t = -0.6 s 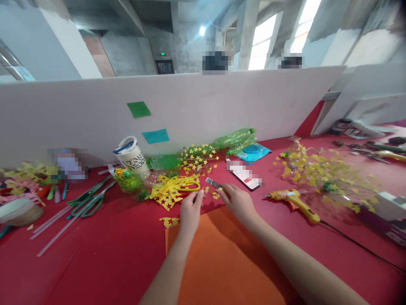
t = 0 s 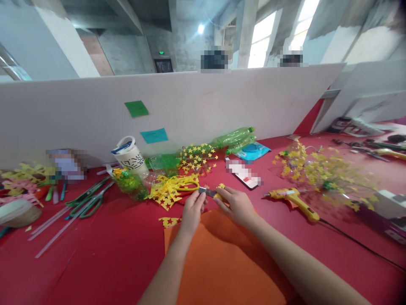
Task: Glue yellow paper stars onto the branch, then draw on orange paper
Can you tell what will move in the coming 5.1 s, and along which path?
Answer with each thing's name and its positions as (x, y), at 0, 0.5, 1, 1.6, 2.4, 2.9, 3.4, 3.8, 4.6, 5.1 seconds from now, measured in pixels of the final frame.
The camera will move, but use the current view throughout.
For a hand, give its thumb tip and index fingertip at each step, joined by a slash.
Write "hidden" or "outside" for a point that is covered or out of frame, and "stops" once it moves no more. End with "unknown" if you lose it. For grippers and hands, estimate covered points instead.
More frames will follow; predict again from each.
left hand: (206, 193)/(207, 198) (205, 192)/(206, 189) (203, 191)/(204, 193) (204, 194)/(205, 191) (204, 192)/(204, 200) (204, 192)/(206, 192) (205, 191)/(206, 201) (206, 192)/(206, 199) (207, 193)/(208, 192) (206, 193)/(209, 193)

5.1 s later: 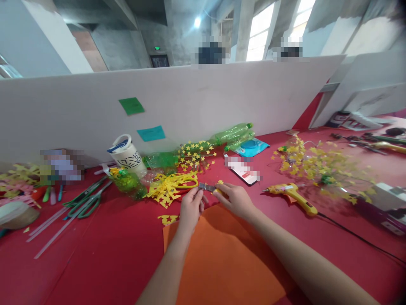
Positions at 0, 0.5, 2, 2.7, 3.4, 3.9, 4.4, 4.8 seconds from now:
yellow utility knife: (214, 190) (214, 189) (214, 189) (215, 188) (217, 188) (219, 186) (224, 183) (229, 177)
pink pencil: hidden hidden (194, 222) (196, 217) (197, 215) (197, 215) (193, 213) (189, 207)
left hand: (204, 190)/(207, 191) (204, 190)/(207, 192) (205, 189)/(204, 191) (205, 189)/(206, 194) (204, 189)/(205, 194) (204, 189)/(205, 193) (205, 199)/(200, 194) (195, 189)/(198, 187)
right hand: (217, 191)/(217, 193) (216, 192)/(218, 193) (216, 193)/(219, 196) (216, 192)/(218, 194) (218, 189)/(218, 192) (219, 187)/(218, 187) (226, 185)/(227, 187) (231, 180)/(231, 176)

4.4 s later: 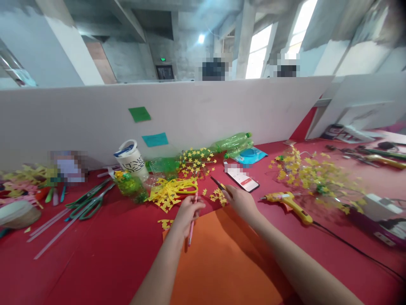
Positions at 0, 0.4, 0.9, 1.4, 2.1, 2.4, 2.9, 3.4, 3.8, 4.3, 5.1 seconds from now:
pink pencil: (193, 218) (190, 211) (199, 221) (222, 241) (216, 247) (216, 242) (200, 222) (211, 227) (223, 219) (207, 232) (206, 237)
yellow paper scrap with star cutouts: (166, 224) (166, 224) (166, 224) (171, 227) (178, 228) (176, 239) stops
left hand: (205, 204)/(201, 199) (196, 194)/(199, 192) (208, 206)/(202, 191) (174, 238)/(177, 227) (165, 231)/(175, 217) (174, 245)/(177, 222) (177, 246)/(177, 226) (183, 241)/(187, 234) (183, 243)/(185, 240) (181, 243)/(182, 238) (175, 243)/(178, 244)
right hand: (225, 191)/(227, 193) (230, 186)/(231, 182) (209, 201)/(205, 198) (216, 224)/(209, 219) (209, 232)/(204, 229) (210, 227)/(205, 224) (199, 211)/(197, 209) (207, 217)/(208, 216) (200, 218)/(199, 226) (189, 239)/(181, 248) (189, 250)/(186, 247)

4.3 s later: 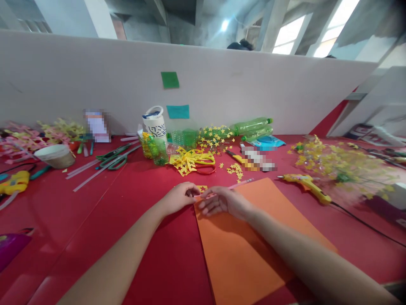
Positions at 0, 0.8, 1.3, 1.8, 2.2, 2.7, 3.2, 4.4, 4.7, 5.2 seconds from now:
right hand: (212, 191)/(204, 197) (210, 202)/(207, 199) (209, 200)/(208, 199) (210, 202)/(210, 201) (207, 200)/(209, 202) (207, 202)/(209, 202) (208, 198)/(209, 198) (211, 200)/(211, 200) stops

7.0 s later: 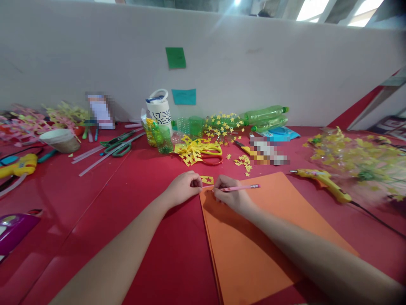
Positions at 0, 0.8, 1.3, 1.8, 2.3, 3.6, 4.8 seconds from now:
pink pencil: (236, 189) (236, 190) (234, 194) (233, 191) (244, 177) (238, 198) (240, 196)
left hand: (201, 188)/(201, 189) (201, 189)/(200, 189) (201, 189)/(201, 189) (201, 188)/(201, 189) (201, 189)/(206, 190) (203, 198)/(205, 189) (202, 198)/(207, 189)
right hand: (216, 192)/(217, 193) (216, 194)/(217, 195) (214, 197)/(216, 198) (214, 194)/(215, 195) (219, 178)/(221, 182) (215, 203)/(218, 204) (219, 200)/(222, 200)

